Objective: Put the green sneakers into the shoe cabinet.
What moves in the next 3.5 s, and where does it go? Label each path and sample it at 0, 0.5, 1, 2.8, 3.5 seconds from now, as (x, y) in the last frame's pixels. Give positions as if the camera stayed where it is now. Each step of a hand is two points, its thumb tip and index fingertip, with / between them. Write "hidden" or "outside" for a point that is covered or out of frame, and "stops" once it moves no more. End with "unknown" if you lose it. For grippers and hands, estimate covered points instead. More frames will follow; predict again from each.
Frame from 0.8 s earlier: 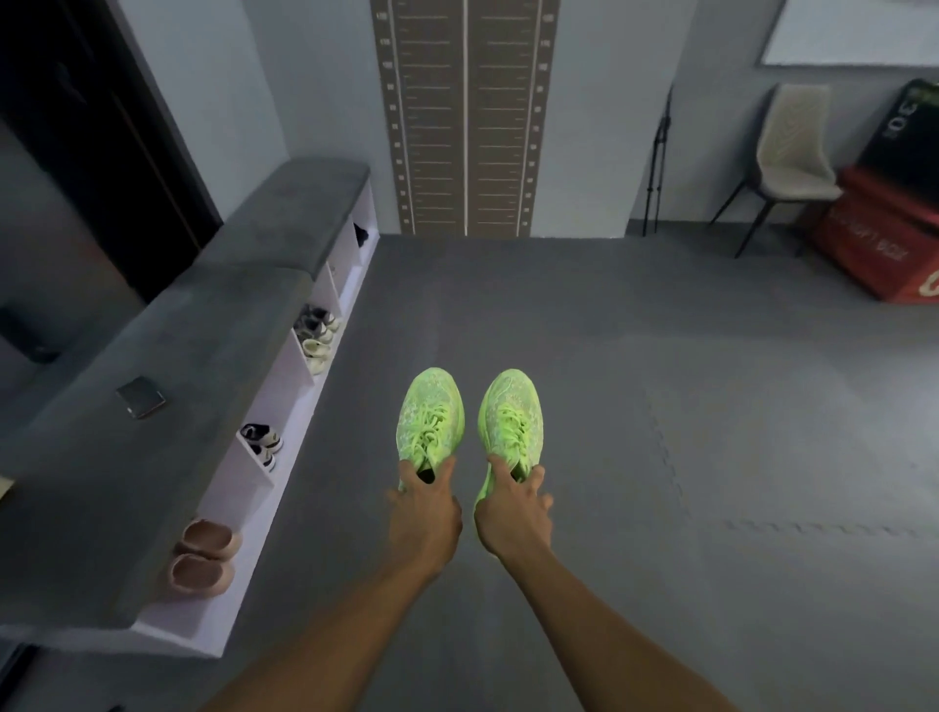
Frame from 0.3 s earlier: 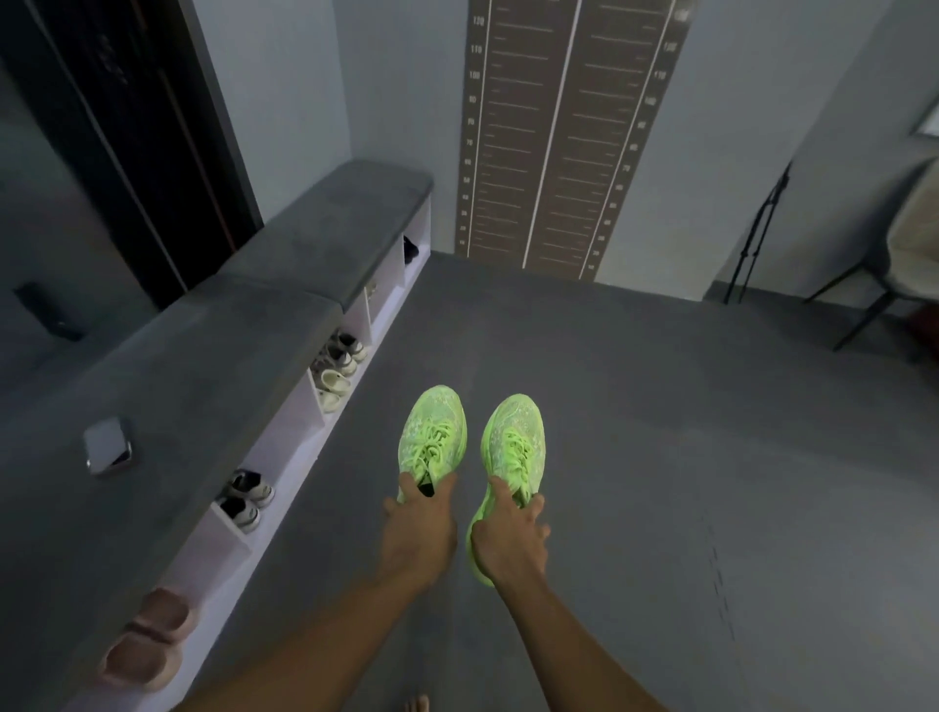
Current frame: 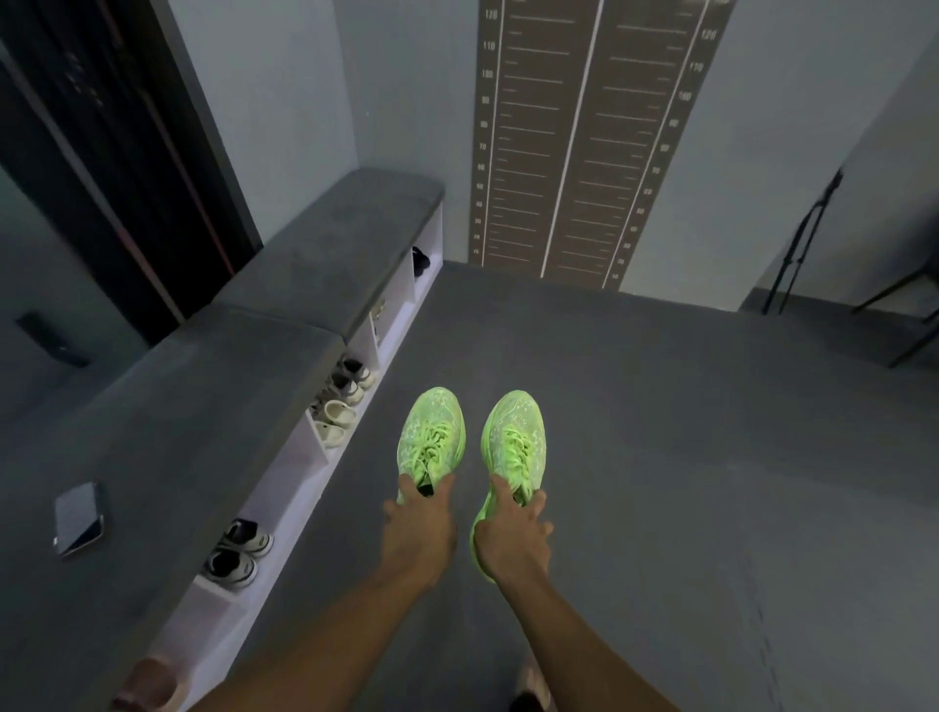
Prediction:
neon green sneaker: (431, 455) (383, 354) (344, 408) (250, 489) (261, 486)
neon green sneaker: (512, 461) (436, 324) (382, 368) (271, 465) (279, 463)
left hand: (441, 503)/(446, 462) (410, 376)/(396, 357) (358, 397)/(341, 398) (274, 488)/(253, 487) (292, 486)/(272, 480)
right hand: (492, 509)/(496, 463) (436, 354)/(426, 334) (381, 381)/(371, 382) (274, 485)/(258, 468) (293, 490)/(272, 480)

